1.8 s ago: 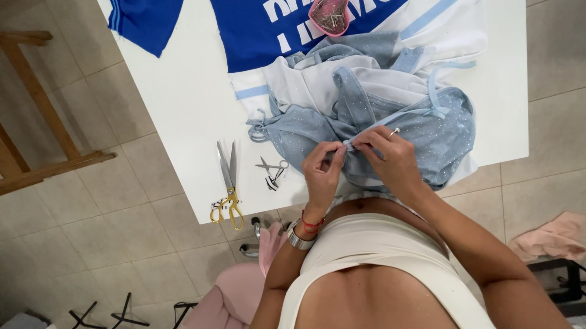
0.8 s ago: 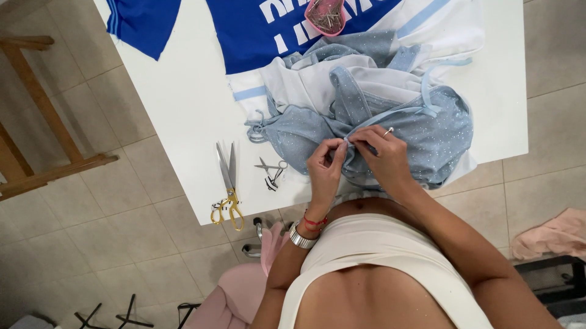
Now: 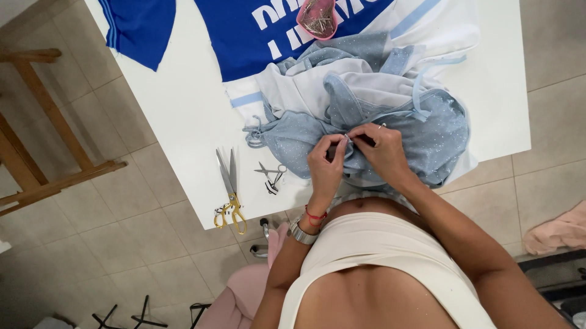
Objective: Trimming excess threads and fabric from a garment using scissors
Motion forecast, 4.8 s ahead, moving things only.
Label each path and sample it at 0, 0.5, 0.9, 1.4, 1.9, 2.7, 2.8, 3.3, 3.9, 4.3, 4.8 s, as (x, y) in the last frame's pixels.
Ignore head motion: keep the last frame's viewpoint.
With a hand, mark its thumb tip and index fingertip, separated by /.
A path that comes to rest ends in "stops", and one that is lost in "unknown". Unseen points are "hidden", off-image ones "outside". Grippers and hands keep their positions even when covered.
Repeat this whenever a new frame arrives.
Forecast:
light blue sparkly garment: (375, 137) (374, 137) (374, 136) (374, 137) (373, 137) (370, 141) (371, 143) (364, 148) (371, 152) (372, 150) (369, 147)
left hand: (343, 137)/(347, 140) (338, 141)/(343, 143) (336, 143)/(341, 146) (339, 142)/(344, 145) (341, 141)/(345, 143) (329, 150)/(333, 151) (326, 154)/(331, 154) (324, 154)/(329, 155) (348, 153)/(347, 149) (337, 149)/(340, 145) (336, 152)/(341, 146)
right hand: (353, 139)/(349, 137) (351, 139)/(350, 139) (353, 140)/(353, 142) (354, 139)/(352, 142) (354, 142)/(354, 142) (366, 130)/(355, 128) (348, 135)/(340, 136) (342, 146)/(352, 145) (347, 147)/(354, 145) (360, 140)/(356, 133) (352, 151)/(355, 139)

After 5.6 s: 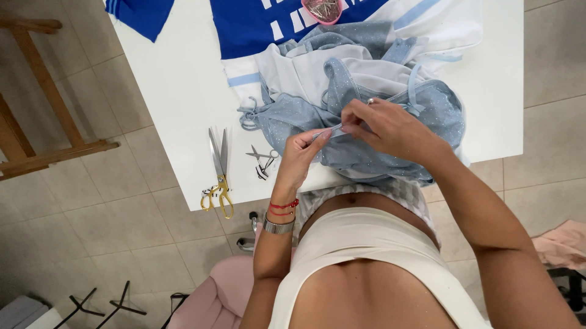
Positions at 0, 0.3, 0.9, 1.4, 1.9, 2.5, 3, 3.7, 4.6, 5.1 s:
right hand: (345, 135)/(350, 126) (346, 135)/(346, 122) (346, 131)/(353, 125) (348, 128)/(346, 122) (349, 131)/(356, 129) (350, 132)/(353, 130) (351, 133)/(354, 131) outside outside (390, 9)/(397, 2)

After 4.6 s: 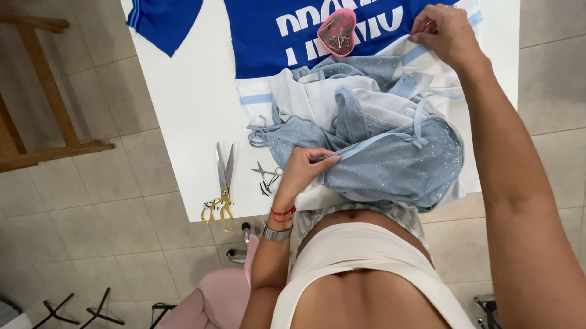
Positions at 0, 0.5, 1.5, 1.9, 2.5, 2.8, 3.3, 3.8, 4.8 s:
left hand: (339, 158)/(340, 158) (339, 159)/(340, 160) (338, 165)/(341, 163) (339, 165)/(341, 161) (341, 162)/(346, 160) (339, 165)/(343, 162) (350, 170)/(357, 167) (354, 168)/(359, 166) (346, 168)/(354, 167)
right hand: (412, 38)/(415, 32) (401, 51)/(409, 46) (356, 157)/(359, 156) (353, 157)/(359, 158) (354, 160)/(358, 161) (356, 165)/(359, 163) (361, 169)/(362, 167) (362, 168)/(362, 165) (367, 155)/(363, 146)

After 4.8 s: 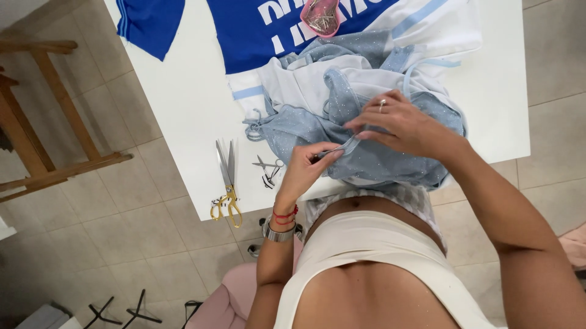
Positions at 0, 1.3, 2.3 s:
left hand: (339, 151)/(347, 149) (345, 141)/(349, 140) (344, 144)/(348, 143)
right hand: (357, 135)/(353, 127) (360, 140)/(360, 129) (361, 144)/(362, 138)

